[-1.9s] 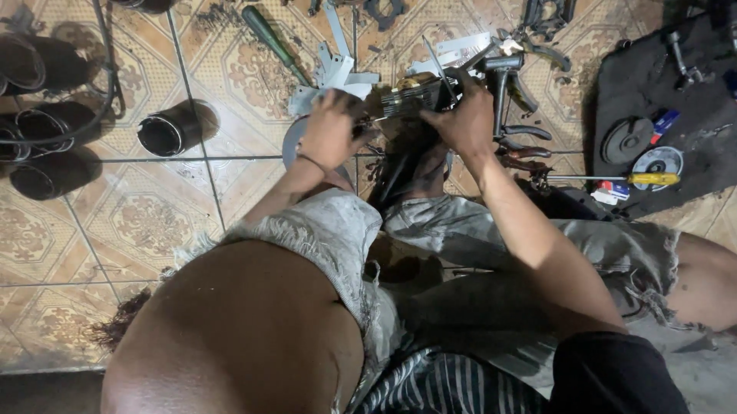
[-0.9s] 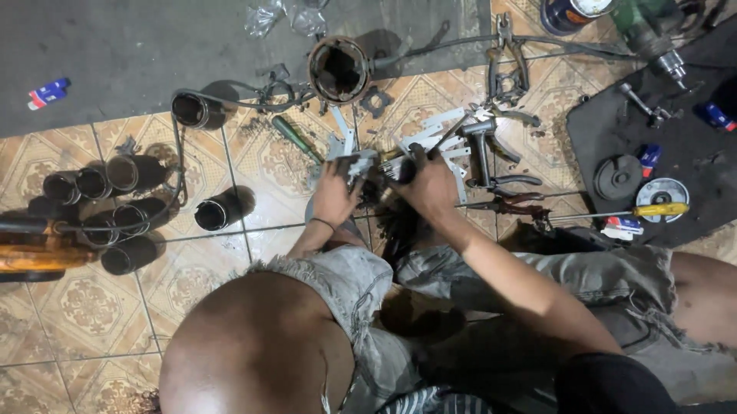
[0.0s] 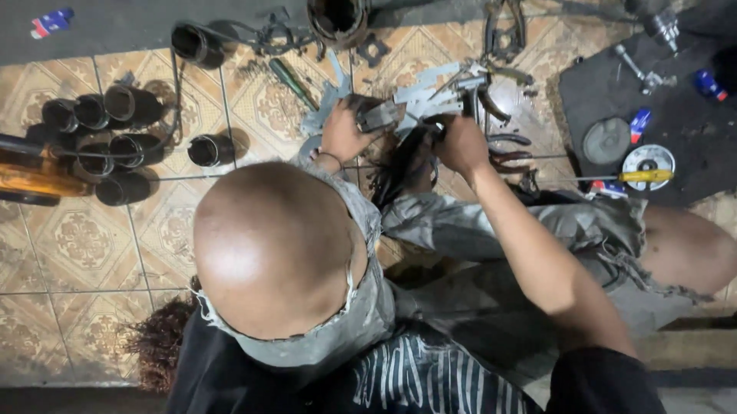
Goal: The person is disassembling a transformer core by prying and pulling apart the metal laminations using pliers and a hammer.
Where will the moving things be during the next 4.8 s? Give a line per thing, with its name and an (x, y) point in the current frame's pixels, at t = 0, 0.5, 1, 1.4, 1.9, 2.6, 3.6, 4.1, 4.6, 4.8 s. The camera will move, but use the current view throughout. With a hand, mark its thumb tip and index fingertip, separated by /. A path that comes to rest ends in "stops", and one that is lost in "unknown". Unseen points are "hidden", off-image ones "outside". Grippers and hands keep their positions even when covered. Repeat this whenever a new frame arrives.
dark-handled screwdriver: (426, 125) (420, 126) (420, 127) (419, 123) (414, 123) (401, 125) (398, 121) (383, 112) (383, 114) (388, 117)
left hand: (384, 131)/(374, 103) (380, 127)/(384, 102) (377, 132)/(374, 105) (379, 126)/(379, 114) (382, 123)/(377, 116) (376, 125)/(361, 102) (375, 128)/(351, 109) (368, 128)/(350, 106) (366, 127)/(348, 106) (365, 129)/(355, 104)
right hand: (436, 138)/(430, 124) (430, 143)/(429, 130) (427, 140)/(427, 131) (436, 138)/(430, 129) (429, 143)/(432, 135) (418, 139)/(407, 127) (417, 137)/(417, 130) (414, 115)/(401, 129) (397, 118)/(401, 122) (412, 124)/(409, 131)

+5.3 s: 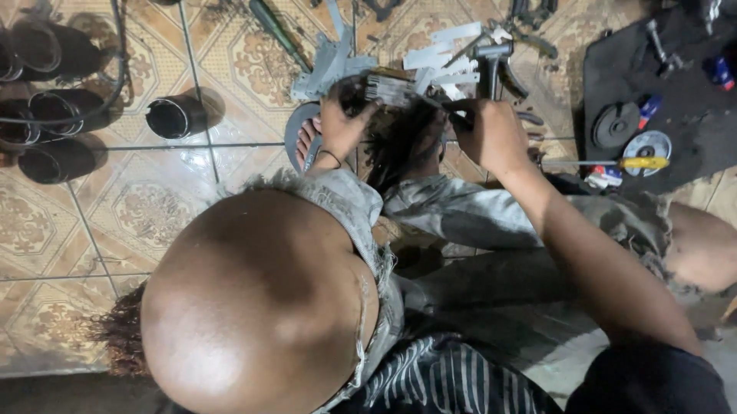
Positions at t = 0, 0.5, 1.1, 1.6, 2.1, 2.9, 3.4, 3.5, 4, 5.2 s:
laminated transformer core: (387, 90) (395, 95) (383, 65) (387, 72) (397, 78) (406, 82) (408, 84) (407, 84) (405, 84) (411, 91)
dark-handled screwdriver: (444, 108) (444, 110) (461, 100) (461, 100) (455, 104) (453, 98) (451, 91) (448, 92) (448, 93) (458, 108)
left hand: (379, 101)/(357, 81) (391, 113)/(404, 78) (372, 60)/(366, 33) (362, 64)/(362, 48) (390, 96)/(382, 57) (403, 112)/(399, 60) (407, 113)/(397, 62) (405, 114)/(398, 60) (401, 112)/(398, 64) (401, 116)/(408, 69)
right hand: (460, 123)/(452, 113) (457, 129)/(456, 115) (478, 120)/(470, 104) (471, 120)/(467, 96) (464, 127)/(460, 108) (463, 117)/(458, 92) (470, 114)/(459, 91) (465, 111)/(456, 92) (473, 119)/(461, 99) (477, 116)/(475, 112)

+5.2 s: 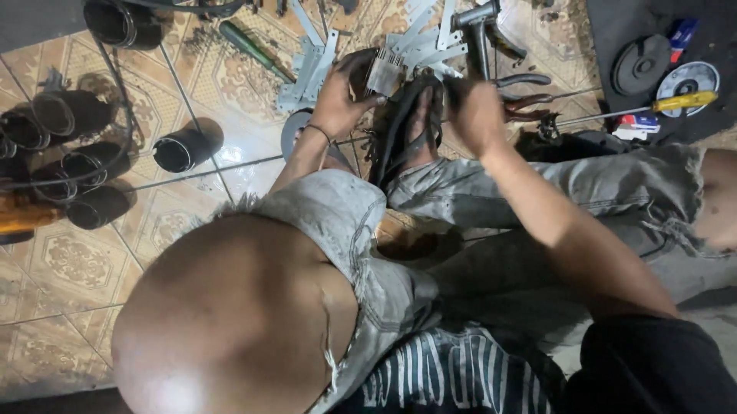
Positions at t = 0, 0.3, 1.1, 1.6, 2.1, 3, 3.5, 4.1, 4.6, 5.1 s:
laminated transformer core: (385, 74) (383, 76) (381, 71) (376, 70) (375, 63) (377, 67) (380, 51) (362, 57) (332, 62) (341, 64)
steel hammer: (478, 34) (478, 34) (478, 34) (469, 30) (459, 38) (423, 53) (436, 49) (458, 52) (441, 15) (498, 7)
dark-handled screwdriver: (440, 79) (421, 80) (459, 28) (444, 55) stops
pile of grey metal laminations: (307, 71) (307, 71) (307, 71) (307, 71) (307, 71) (307, 71) (307, 71) (311, 89) (329, 107) (329, 107)
pile of grey metal laminations: (425, 44) (425, 44) (425, 44) (425, 44) (425, 44) (425, 44) (425, 44) (425, 44) (413, 33) (426, 40)
left hand: (380, 101)/(376, 51) (381, 103)/(376, 54) (380, 87)/(367, 56) (375, 86)/(367, 51) (373, 79)/(350, 51) (354, 61)/(353, 47) (367, 82)/(379, 28) (340, 86)/(369, 41) (344, 67)/(321, 41) (352, 69)/(322, 39)
right hand: (463, 84)/(459, 80) (442, 90)/(435, 78) (492, 65)/(493, 23) (469, 68)/(471, 60) (475, 69)/(473, 53) (434, 78)/(432, 38) (446, 79)/(462, 61) (465, 81)/(476, 59) (444, 42)/(441, 47) (447, 44)/(450, 47)

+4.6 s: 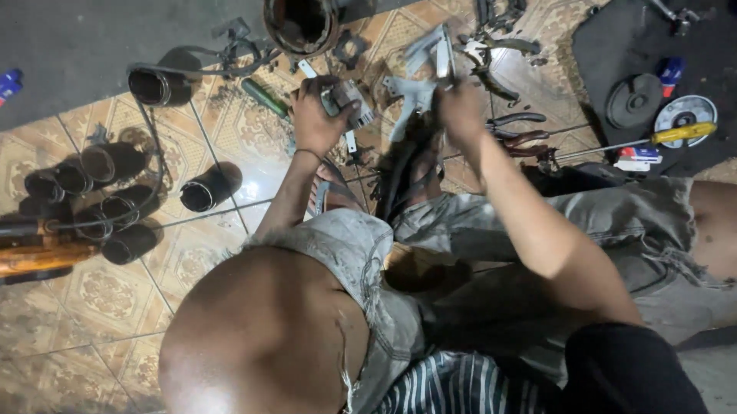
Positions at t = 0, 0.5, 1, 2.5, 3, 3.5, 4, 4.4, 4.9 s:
laminated transformer core: (347, 102) (354, 104) (350, 113) (345, 117) (344, 117) (343, 114) (343, 95) (335, 86) (322, 85)
steel hammer: (444, 63) (496, 57) (391, 104) (399, 95) (387, 138) (416, 103) (402, 107) (386, 82) (398, 91)
left hand: (357, 106)/(337, 84) (364, 108)/(338, 83) (361, 107)/(327, 112) (354, 111)/(324, 133) (354, 114)/(329, 99) (353, 110)/(327, 95) (345, 93)/(324, 81) (335, 81)/(318, 76) (346, 112)/(305, 64)
right hand: (447, 86)/(444, 90) (451, 87)/(453, 90) (402, 122)/(409, 127) (404, 132)/(411, 132) (411, 167)/(417, 144) (421, 143)/(428, 138) (407, 136)/(416, 126) (399, 116)/(404, 113) (409, 121)/(409, 114)

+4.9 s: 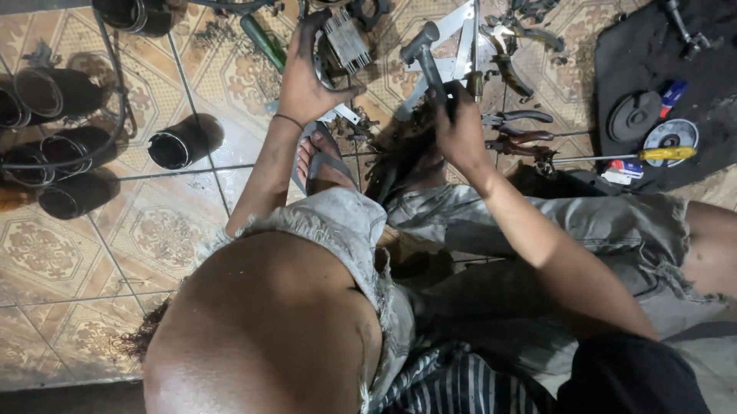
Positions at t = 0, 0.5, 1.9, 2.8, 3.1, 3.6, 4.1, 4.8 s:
laminated transformer core: (343, 44) (347, 53) (351, 62) (385, 54) (465, 88) (407, 185) (370, 274) (341, 242)
steel hammer: (427, 63) (422, 71) (416, 52) (467, 107) (491, 145) outside outside (545, 155)
left hand: (365, 79)/(328, 16) (366, 82)/(330, 25) (365, 80)/(336, 41) (393, 111)/outside (443, 156)/outside (408, 249)/(390, 86) (353, 374)/(287, 181) (270, 276)/(293, 203)
right hand: (435, 98)/(435, 91) (428, 105)/(427, 100) (416, 105)/(422, 92) (464, 160)/(484, 129) (494, 193)/(506, 169) (674, 290)/(656, 280) (679, 353)/(645, 341) (512, 254)/(496, 242)

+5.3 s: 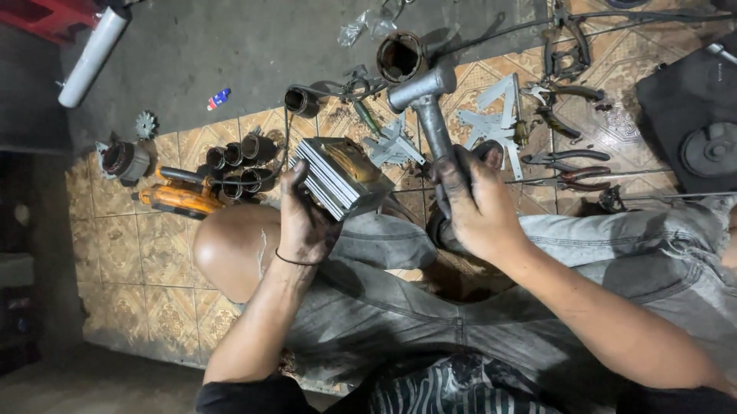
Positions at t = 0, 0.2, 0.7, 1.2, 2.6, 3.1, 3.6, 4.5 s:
laminated transformer core: (342, 177) (340, 176) (341, 174) (338, 173) (349, 251) (359, 253) (390, 253) (402, 247)
steel hammer: (432, 117) (432, 117) (438, 118) (440, 116) (417, 161) (417, 170) (450, 172) (455, 172)
left hand: (294, 158)/(322, 160) (295, 158)/(322, 163) (293, 158)/(322, 161) (286, 162)/(321, 163) (351, 287)/(319, 198) (364, 315)/(345, 241) (390, 309)/(391, 293) (383, 308)/(393, 260)
right hand: (442, 163)/(433, 189) (447, 159)/(435, 178) (448, 156)/(444, 170) (449, 154)/(450, 174) (414, 216)/(413, 204) (411, 219)/(413, 220) (428, 236)/(426, 211) (434, 230)/(433, 213)

